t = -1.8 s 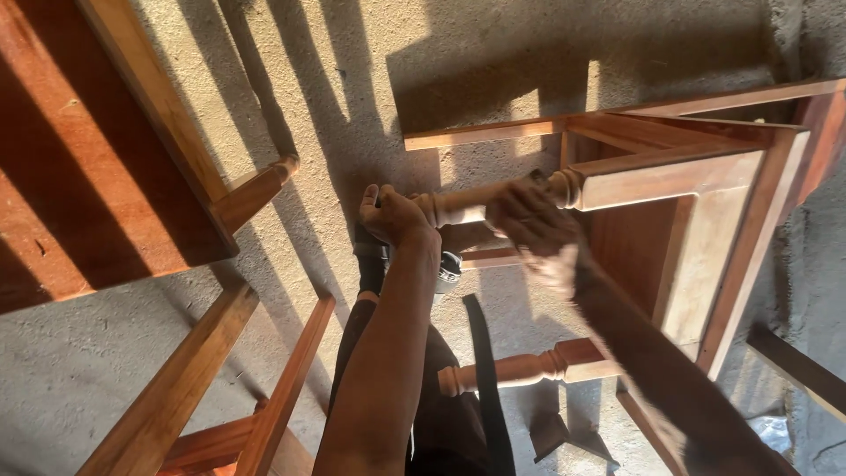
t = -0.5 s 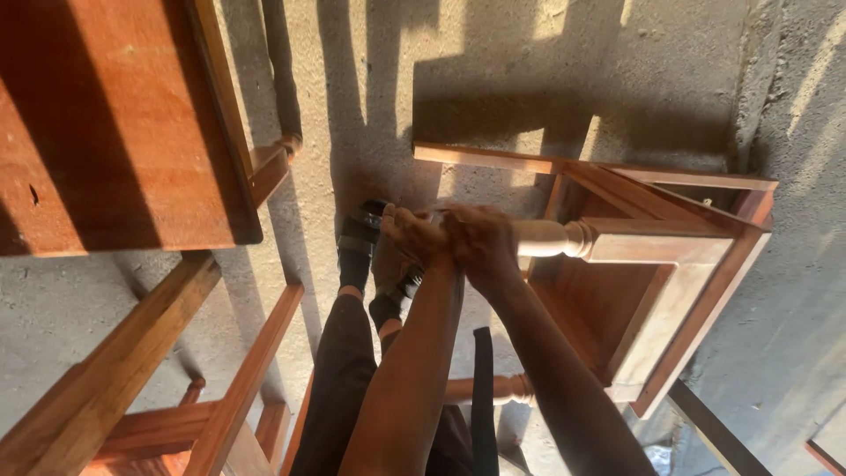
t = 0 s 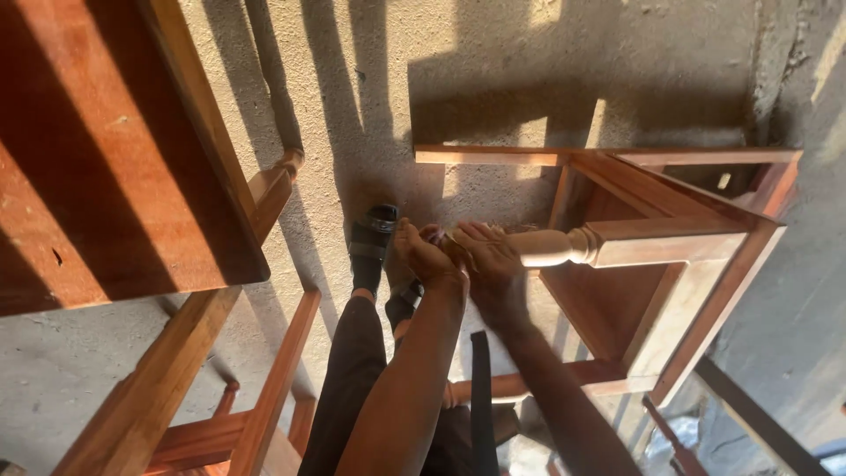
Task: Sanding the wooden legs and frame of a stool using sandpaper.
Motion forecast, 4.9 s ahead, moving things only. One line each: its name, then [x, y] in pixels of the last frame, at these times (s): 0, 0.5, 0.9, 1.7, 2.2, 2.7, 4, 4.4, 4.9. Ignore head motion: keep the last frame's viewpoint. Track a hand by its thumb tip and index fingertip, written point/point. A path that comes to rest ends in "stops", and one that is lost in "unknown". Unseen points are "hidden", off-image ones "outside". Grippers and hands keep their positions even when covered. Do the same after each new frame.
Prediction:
folded piece of dark red sandpaper: hidden [521, 231] hidden hidden [500, 230] [490, 198] [478, 180] [491, 185] [498, 195]
left hand: [404, 223]/[416, 214] [400, 234]/[415, 233] [393, 243]/[410, 245] [389, 252]/[401, 250] [456, 232]/[453, 218] [484, 220]/[453, 168] [462, 180]/[467, 181] [462, 178]/[473, 188] [486, 187]/[489, 191]
right hand: [473, 244]/[464, 232] [512, 225]/[510, 219] [441, 251]/[438, 241] [483, 242]/[471, 241] [515, 220]/[504, 230] [505, 190]/[495, 192] [478, 193]/[478, 188] [487, 201]/[484, 192] [492, 199]/[488, 205]

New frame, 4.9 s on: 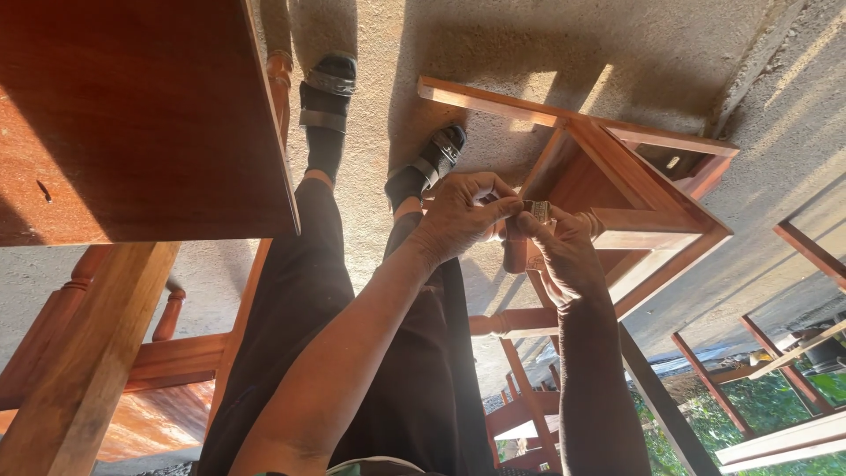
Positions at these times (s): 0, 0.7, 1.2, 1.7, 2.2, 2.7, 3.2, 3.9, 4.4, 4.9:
folded piece of dark red sandpaper: [530, 216] [496, 222] [492, 222] [488, 221] [485, 221] [485, 203] [485, 185] [488, 213] [480, 206] hidden
left hand: [520, 206]/[519, 206] [457, 209]/[469, 234] [458, 221]/[464, 224] [465, 221]/[450, 213] [466, 223]/[447, 211] [455, 220]/[438, 205] [473, 244]/[493, 240] [447, 239]/[474, 235] [443, 248]/[474, 248] [442, 234]/[479, 221]
right hand: [525, 220]/[516, 221] [484, 225]/[486, 232] [467, 232]/[472, 237] [468, 227]/[472, 227] [472, 225]/[481, 232] [470, 219]/[474, 216] [483, 222]/[487, 230] [468, 217]/[473, 226] [470, 217]/[479, 232] [471, 219]/[479, 218]

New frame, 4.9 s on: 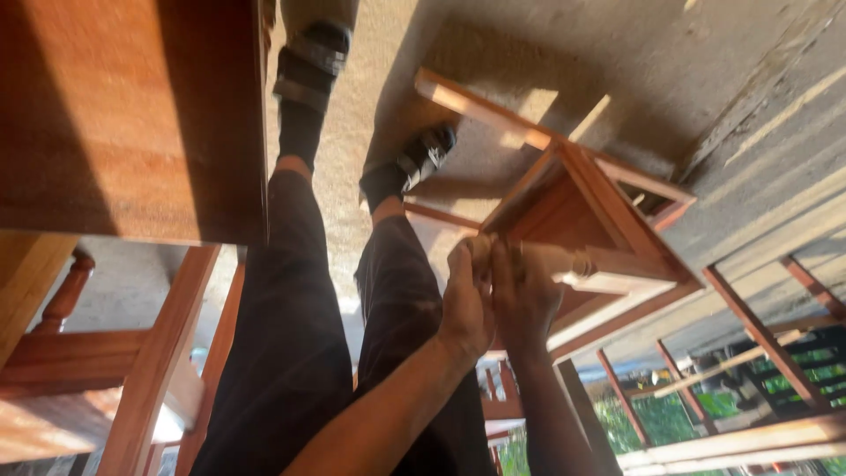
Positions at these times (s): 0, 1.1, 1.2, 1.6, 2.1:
folded piece of dark red sandpaper: hidden [499, 252] [506, 241] [503, 229] [498, 218]
right hand: [501, 240]/[505, 241] [483, 255]/[482, 264] [487, 238]/[495, 254] [484, 232]/[498, 253] [487, 225]/[499, 245]

